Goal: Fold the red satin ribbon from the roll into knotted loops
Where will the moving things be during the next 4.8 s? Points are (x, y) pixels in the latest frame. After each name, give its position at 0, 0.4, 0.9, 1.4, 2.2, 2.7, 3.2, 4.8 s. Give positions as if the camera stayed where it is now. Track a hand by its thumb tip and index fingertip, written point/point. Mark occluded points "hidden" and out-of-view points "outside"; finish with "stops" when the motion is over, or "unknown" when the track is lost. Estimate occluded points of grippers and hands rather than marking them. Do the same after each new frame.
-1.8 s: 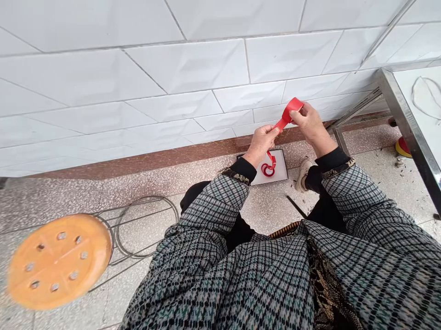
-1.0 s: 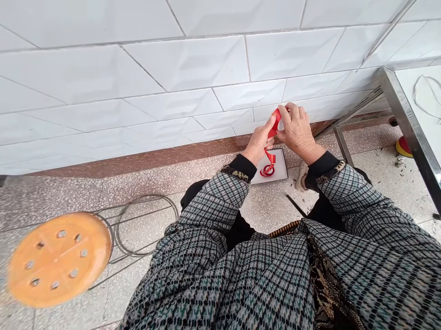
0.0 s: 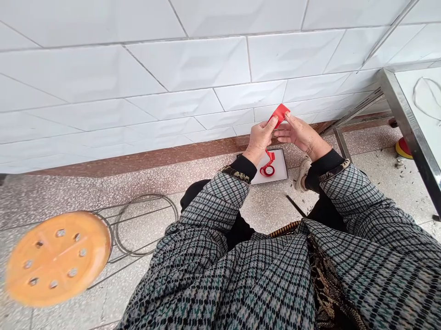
wide red satin ribbon roll: (280, 115) (284, 116) (290, 111) (284, 115) (280, 116) (278, 117) (280, 115) (367, 72)
left hand: (280, 111)/(274, 129) (284, 114)/(278, 129) (279, 128)/(281, 132) (279, 132)/(280, 132) (273, 122)/(271, 131) (277, 108)/(272, 128) (279, 108)/(275, 128) unknown
right hand: (281, 105)/(276, 121) (278, 107)/(278, 119) (282, 112)/(286, 108) (279, 126)/(285, 104) (281, 126)/(281, 103) (278, 127)/(276, 105) (282, 111)/(284, 104) (364, 77)/(377, 60)

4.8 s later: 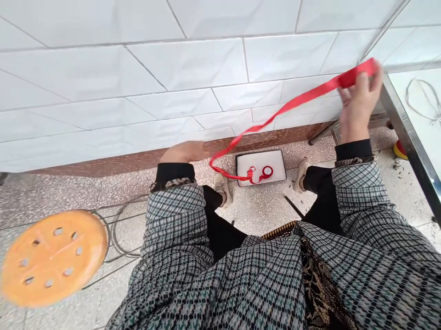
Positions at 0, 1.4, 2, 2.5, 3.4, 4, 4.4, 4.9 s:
wide red satin ribbon roll: (364, 72) (278, 108) (274, 112) (271, 115) (274, 109) (284, 104) (288, 105) (283, 107)
right hand: (360, 77)/(373, 60) (274, 118)/(273, 97) (275, 123)/(262, 104) (273, 125)/(257, 104) (272, 107)/(270, 97) (287, 93)/(284, 106) (282, 100)/(286, 104) (275, 117)/(282, 95)

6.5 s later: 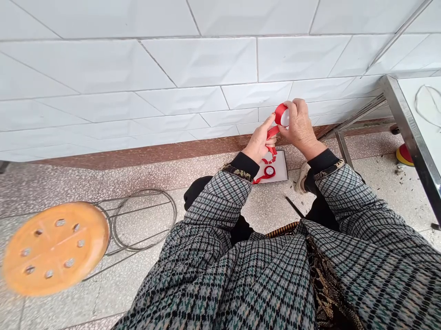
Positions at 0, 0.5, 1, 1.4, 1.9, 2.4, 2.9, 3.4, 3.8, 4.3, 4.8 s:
wide red satin ribbon roll: (283, 115) (278, 118) (278, 118) (278, 117) (279, 113) (285, 115) (291, 116) (291, 125) (302, 116) (290, 115) (318, 126)
left hand: (277, 109)/(273, 126) (278, 108)/(275, 121) (275, 106)/(274, 118) (276, 108)/(275, 119) (279, 106)/(275, 122) (277, 109)/(280, 121) (288, 120)/(281, 132) (276, 142)/(278, 144) (278, 150)/(284, 150) (298, 153)/(295, 140) (249, 115)/(243, 85)
right hand: (277, 123)/(279, 103) (271, 126)/(270, 110) (270, 128)/(268, 111) (272, 125)/(271, 105) (285, 107)/(278, 100) (282, 118)/(279, 107) (288, 127)/(286, 113) (283, 138)/(288, 126) (292, 122)/(297, 113) (279, 120)/(283, 109) (303, 129)/(308, 118)

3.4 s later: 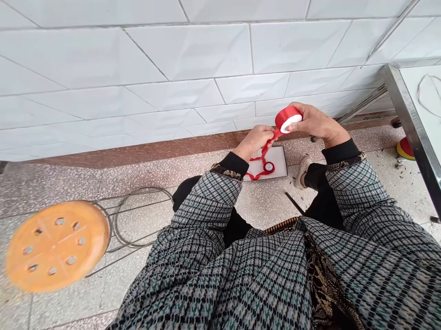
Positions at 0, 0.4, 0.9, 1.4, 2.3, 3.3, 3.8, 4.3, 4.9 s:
wide red satin ribbon roll: (289, 119) (300, 110) (288, 109) (316, 120) (288, 156) (290, 167) (292, 169) (286, 154) (293, 150)
left hand: (274, 138)/(276, 140) (276, 145)/(282, 146) (296, 148)/(293, 135) (246, 110)/(239, 78) (277, 163)/(269, 168) unknown
right hand: (280, 133)/(286, 120) (290, 116)/(295, 107) (277, 114)/(281, 103) (301, 123)/(306, 112) (287, 165)/(288, 155) (296, 170)/(287, 163) (297, 171)/(289, 160) (284, 160)/(283, 151) (290, 164)/(283, 147)

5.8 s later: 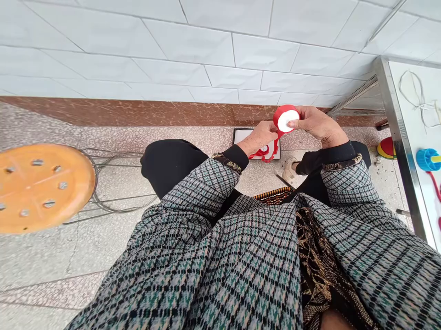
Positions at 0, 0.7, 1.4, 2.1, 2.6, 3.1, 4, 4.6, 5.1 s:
wide red satin ribbon roll: (287, 119) (294, 121) (289, 135) (288, 143) (285, 143) (282, 124) (286, 139) (286, 142) (285, 136)
left hand: (278, 138)/(280, 134) (272, 148)/(276, 142) (274, 142)/(267, 140) (282, 134)/(270, 144) (284, 134)/(272, 143) (272, 122)/(269, 131) (279, 145)/(277, 144) (284, 131)/(282, 142) (283, 127)/(278, 138)
right hand: (283, 127)/(278, 120) (290, 129)/(288, 122) (291, 140)/(286, 135) (292, 145)/(291, 140) (288, 143)/(287, 138) (281, 125)/(282, 120) (284, 142)/(283, 136) (285, 144)/(286, 138) (281, 139)/(281, 133)

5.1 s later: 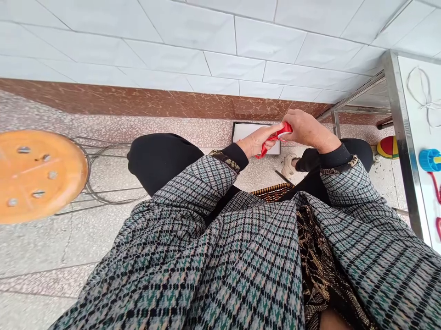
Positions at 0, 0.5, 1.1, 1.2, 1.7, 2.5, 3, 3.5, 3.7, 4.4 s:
wide red satin ribbon roll: (286, 131) (285, 119) (281, 113) (280, 110) (276, 109) (288, 134) (284, 132) (289, 123) (290, 121) (290, 110)
left hand: (285, 122)/(280, 133) (282, 107)/(280, 123) (275, 101)/(275, 120) (273, 102)/(274, 118) (276, 121)/(267, 104) (258, 106)/(260, 103) (254, 102)/(259, 103) (261, 105)/(263, 111) (260, 106)/(263, 109) (271, 116)/(276, 117)
right hand: (282, 135)/(282, 129) (279, 124)/(279, 115) (278, 121)/(281, 105) (278, 118)/(281, 102) (285, 93)/(279, 110) (284, 134)/(285, 132) (274, 130)/(279, 130) (284, 121)/(288, 121) (284, 119)/(288, 119) (285, 105)/(287, 107)

